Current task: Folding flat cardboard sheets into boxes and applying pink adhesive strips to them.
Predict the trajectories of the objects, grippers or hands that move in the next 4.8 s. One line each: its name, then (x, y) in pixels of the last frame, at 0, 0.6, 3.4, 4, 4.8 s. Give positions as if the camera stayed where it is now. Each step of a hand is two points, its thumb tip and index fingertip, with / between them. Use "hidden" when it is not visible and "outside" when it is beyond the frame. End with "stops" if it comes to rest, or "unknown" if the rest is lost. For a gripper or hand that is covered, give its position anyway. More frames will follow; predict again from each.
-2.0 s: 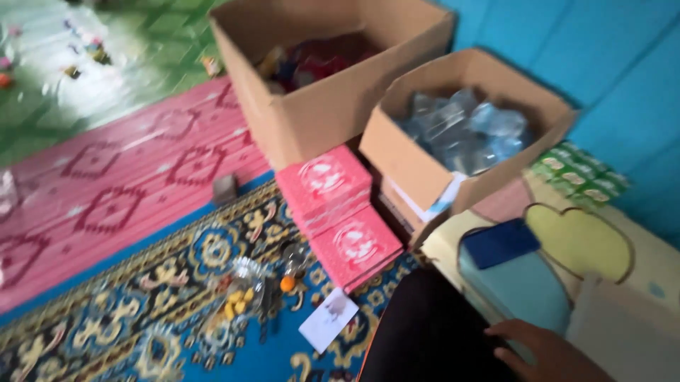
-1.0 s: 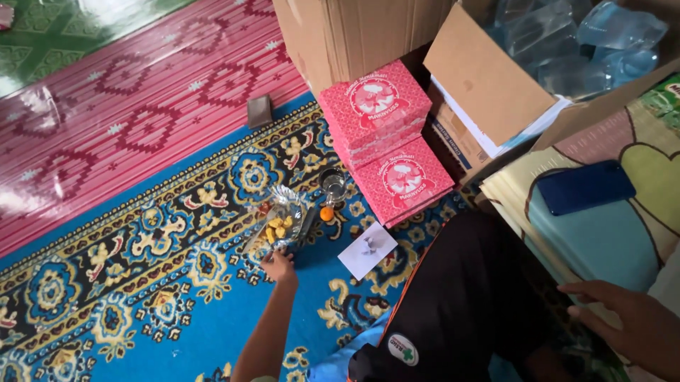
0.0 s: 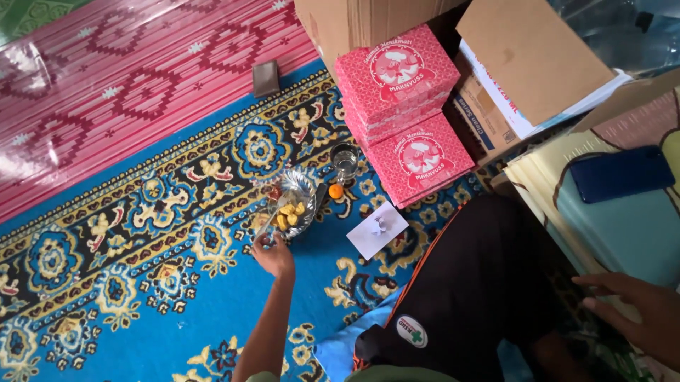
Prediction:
right hand: (593, 307)/(581, 283) (595, 307)/(584, 285) (628, 324)/(617, 305) (633, 376)/(619, 346) outside

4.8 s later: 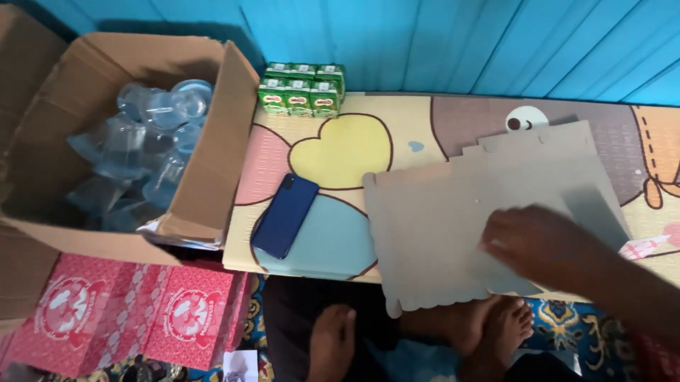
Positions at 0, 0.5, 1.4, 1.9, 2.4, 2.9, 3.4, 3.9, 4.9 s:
flat die-cut cardboard box sheet: (489, 218) (489, 218) (498, 222) (513, 236) (519, 245) stops
left hand: (353, 319)/(354, 319) (341, 308)/(347, 316) (352, 304)/(353, 292) (401, 306)/(404, 287) (438, 247)/(433, 219) (440, 242)/(429, 209) (449, 240)/(433, 206) (453, 238)/(435, 207) (464, 243)/(444, 208)
right hand: (494, 250)/(492, 244) (548, 173)/(575, 169) (482, 216)/(480, 202) (497, 241)/(486, 203) (473, 218)/(467, 191) (452, 206)/(432, 185) (450, 203)/(430, 194) (454, 201)/(451, 202) (456, 198)/(452, 201)

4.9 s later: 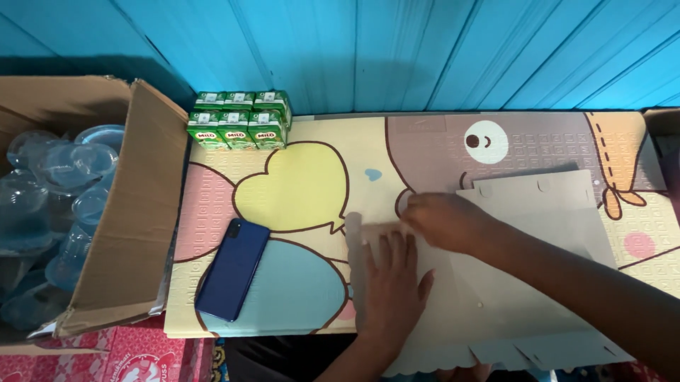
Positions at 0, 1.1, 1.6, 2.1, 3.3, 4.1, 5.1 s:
left hand: (430, 272)/(406, 236) (437, 270)/(413, 239) (441, 271)/(415, 238) (441, 276)/(421, 236) (450, 279)/(433, 234) stops
right hand: (417, 224)/(413, 226) (422, 224)/(418, 224) (435, 220)/(417, 218) (430, 227)/(425, 229) (445, 226)/(428, 227) stops

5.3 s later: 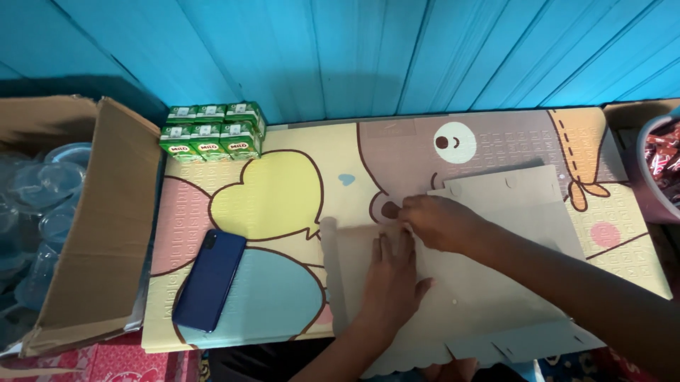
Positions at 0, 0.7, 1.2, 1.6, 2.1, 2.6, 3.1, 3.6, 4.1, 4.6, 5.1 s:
left hand: (430, 279)/(408, 235) (388, 297)/(369, 248) (389, 299)/(364, 253) (392, 301)/(363, 254) (394, 299)/(365, 254) (394, 299)/(365, 251) (395, 299)/(365, 251) (393, 299)/(364, 250) (393, 302)/(365, 253) (391, 301)/(366, 252) (387, 300)/(366, 252)
right hand: (417, 227)/(407, 228) (406, 228)/(387, 212) (375, 248)/(375, 239) (377, 240)/(364, 235) (364, 238)/(353, 236) (360, 240)/(352, 239) (356, 241)/(361, 238) (385, 226)/(372, 231) (404, 222)/(388, 233) (416, 224)/(397, 231) (428, 220)/(408, 227)

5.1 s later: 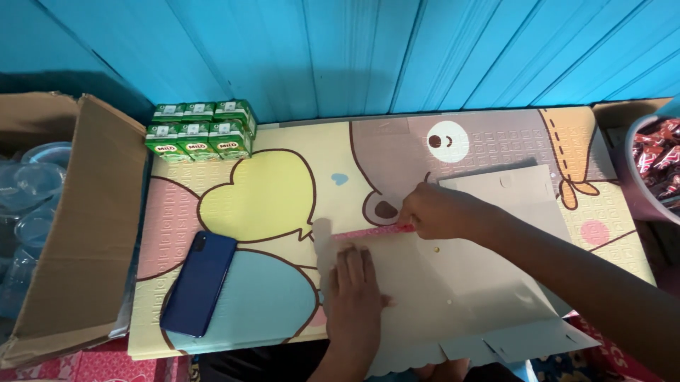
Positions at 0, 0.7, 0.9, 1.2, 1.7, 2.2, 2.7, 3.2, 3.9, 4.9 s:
flat die-cut cardboard box sheet: (448, 274) (452, 271) (428, 254) (404, 205) (478, 132) (385, 254) (372, 250) (369, 246) stops
left hand: (385, 298)/(364, 250) (353, 350)/(339, 330) (328, 362)/(304, 348) (287, 371)/(251, 359) unknown
right hand: (426, 217)/(405, 224) (397, 224)/(395, 215) (386, 193)/(387, 185) (417, 145)/(412, 134) (641, 100)/(660, 91) (483, 257)/(473, 248) (494, 287)/(495, 251) (452, 348)/(464, 283) (447, 339)/(461, 276) (460, 324)/(470, 260)

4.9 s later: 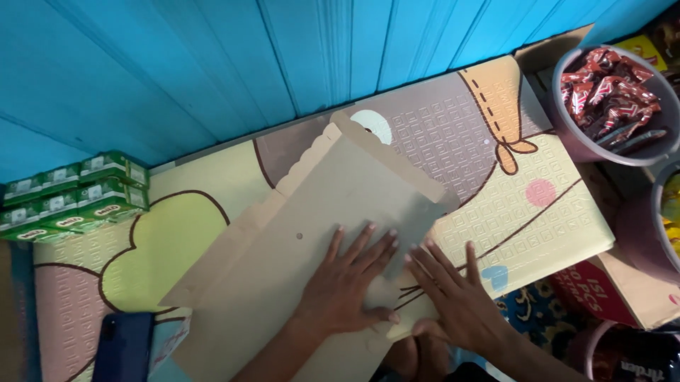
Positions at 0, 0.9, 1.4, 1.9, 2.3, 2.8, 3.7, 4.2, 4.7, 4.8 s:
left hand: (404, 321)/(395, 246) (409, 317)/(407, 235) (412, 314)/(407, 235) (413, 307)/(411, 227) (416, 298)/(411, 226) (425, 260)/(422, 211) (429, 248)/(427, 206) (428, 242)/(429, 204) (416, 282)/(420, 218) (420, 289)/(419, 220)
right hand: (410, 333)/(409, 260) (419, 340)/(410, 258) (423, 332)/(408, 252) (416, 312)/(415, 231) (405, 300)/(410, 223) (422, 285)/(418, 220) (437, 294)/(435, 229) (438, 293)/(435, 230) (437, 299)/(438, 234) (433, 293)/(435, 228)

